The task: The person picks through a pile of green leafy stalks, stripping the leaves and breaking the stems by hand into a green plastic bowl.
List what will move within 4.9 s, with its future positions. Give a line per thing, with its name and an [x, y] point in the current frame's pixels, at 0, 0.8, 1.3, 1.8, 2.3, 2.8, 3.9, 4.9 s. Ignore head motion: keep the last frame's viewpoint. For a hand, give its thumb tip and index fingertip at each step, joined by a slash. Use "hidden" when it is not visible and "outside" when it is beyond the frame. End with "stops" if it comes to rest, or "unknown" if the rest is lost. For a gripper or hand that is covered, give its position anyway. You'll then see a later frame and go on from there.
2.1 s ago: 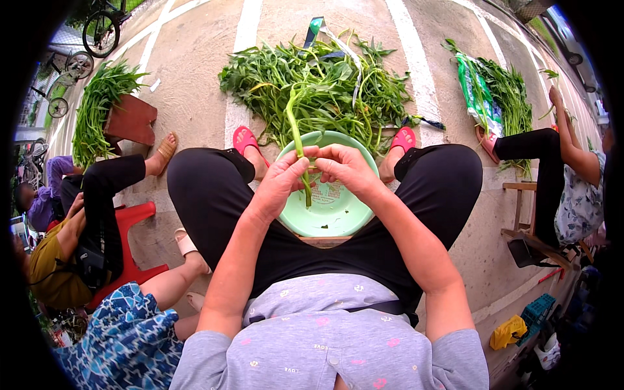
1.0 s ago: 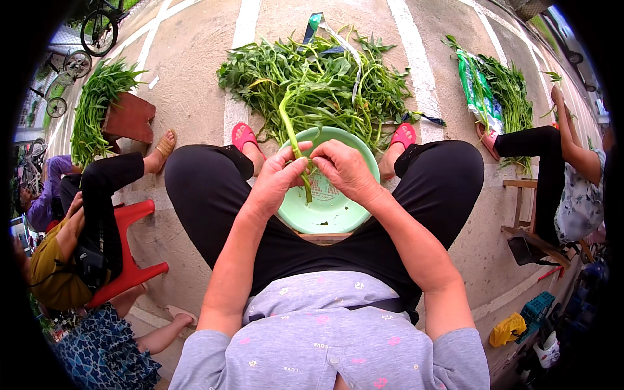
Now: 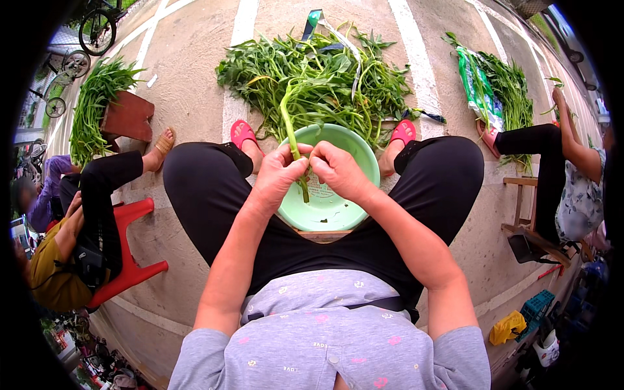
green leafy stalk: [288, 122] [275, 123] [276, 124] [293, 120] [272, 125] [281, 119] [271, 101] [262, 92]
left hand: [308, 160]/[311, 150] [297, 151]/[301, 140] [293, 147]/[290, 136] [304, 158]/[304, 154] [304, 157]/[307, 147] [306, 166]/[304, 146] [300, 164]/[296, 138] [280, 145]/[279, 130]
right hand: [311, 159]/[315, 162] [313, 156]/[316, 157] [308, 179]/[310, 171] [309, 176]/[314, 161] [309, 163]/[315, 161] [321, 152]/[322, 147] [343, 112]/[340, 120] [289, 143]/[295, 141]

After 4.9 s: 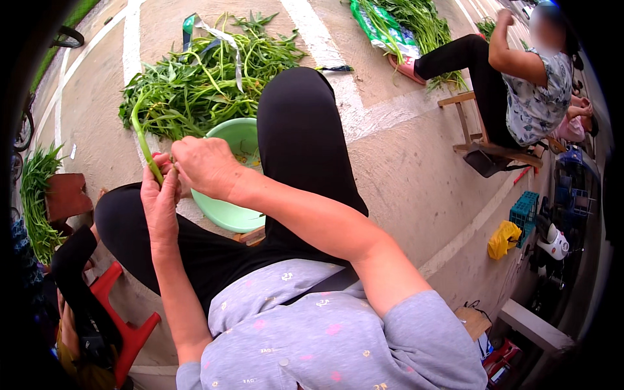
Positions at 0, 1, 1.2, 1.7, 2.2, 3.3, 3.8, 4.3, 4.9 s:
green leafy stalk: [138, 130] [140, 140] [142, 141] [143, 145] [145, 142] hidden [149, 151] [151, 150] [157, 138]
right hand: [179, 164]/[185, 159] [171, 154]/[177, 133] [217, 111]/[215, 87] [397, 224]/[390, 232] [377, 252]/[364, 255] [380, 234]/[358, 245] [377, 237]/[359, 247] unknown

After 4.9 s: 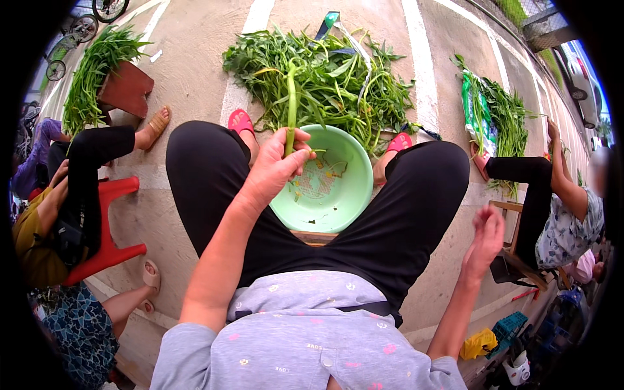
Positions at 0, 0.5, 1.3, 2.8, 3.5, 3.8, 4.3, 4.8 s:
right hand: [494, 217]/[488, 208] [321, 159]/[322, 150] [323, 152]/[326, 151] [320, 153]/[326, 148] [321, 151]/[323, 154] [327, 153]/[326, 147] [330, 142]/[328, 138] [323, 153]/[322, 146]

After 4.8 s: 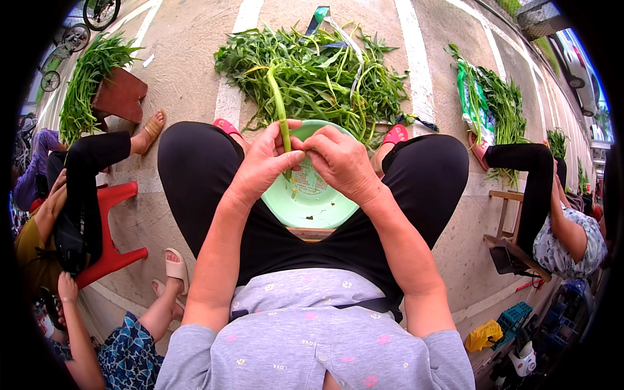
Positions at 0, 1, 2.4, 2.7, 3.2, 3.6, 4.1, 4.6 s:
left hand: [306, 153]/[301, 125] [302, 147]/[299, 115] [296, 137]/[295, 114] stops
right hand: [313, 153]/[311, 146] [316, 149]/[318, 145] [312, 146]/[308, 139] [313, 150]/[312, 146] [323, 132]/[322, 134] [310, 152]/[307, 148] [307, 158]/[308, 153] [305, 147]/[310, 143]

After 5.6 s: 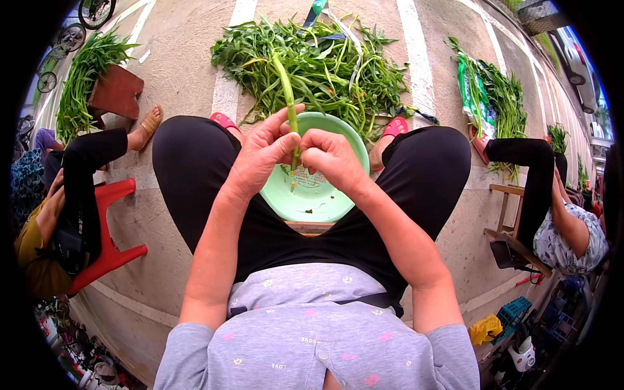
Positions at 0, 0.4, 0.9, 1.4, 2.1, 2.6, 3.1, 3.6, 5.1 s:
green leafy stalk: [288, 88] [290, 86] [301, 85] [309, 84] [303, 85] [305, 86] [309, 85] [315, 77] [310, 93]
left hand: [298, 134]/[301, 109] [297, 135]/[301, 108] [299, 145]/[304, 111] [301, 147]/[309, 112] [299, 142]/[304, 112] [298, 149]/[304, 118] [297, 152]/[304, 119] [296, 150]/[306, 119] [308, 151]/[313, 129]
right hand: [303, 154]/[304, 157] [304, 147]/[302, 142] [313, 133]/[310, 125] [315, 132]/[312, 131] [313, 124]/[308, 122] [305, 130]/[298, 134] [307, 136]/[304, 129] [307, 133]/[306, 133] [317, 125]/[323, 129]

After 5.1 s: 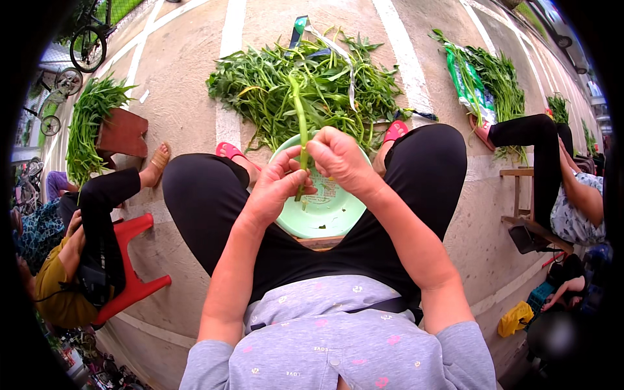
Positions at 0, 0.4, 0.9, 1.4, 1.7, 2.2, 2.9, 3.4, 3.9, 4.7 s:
green leafy stalk: [300, 115] [305, 118] [326, 109] [337, 105] [324, 104] [285, 112] [286, 120] [272, 118] [251, 113] [247, 106]
left hand: [307, 171]/[309, 149] [308, 172]/[309, 161] [313, 179]/[298, 169] [288, 156]/[286, 162] [289, 154]/[292, 158] [274, 142]/[279, 132] [291, 160]/[288, 142] [286, 156]/[275, 139] [276, 151]/[259, 137] [275, 149]/[257, 135]
right hand: [311, 145]/[317, 148] [316, 137]/[309, 135] [319, 126]/[315, 133] [320, 125]/[315, 129] [310, 139]/[309, 136] [296, 188]/[303, 174] [300, 150]/[294, 159] [307, 146]/[301, 142] [310, 147]/[309, 142] [320, 137]/[319, 142]

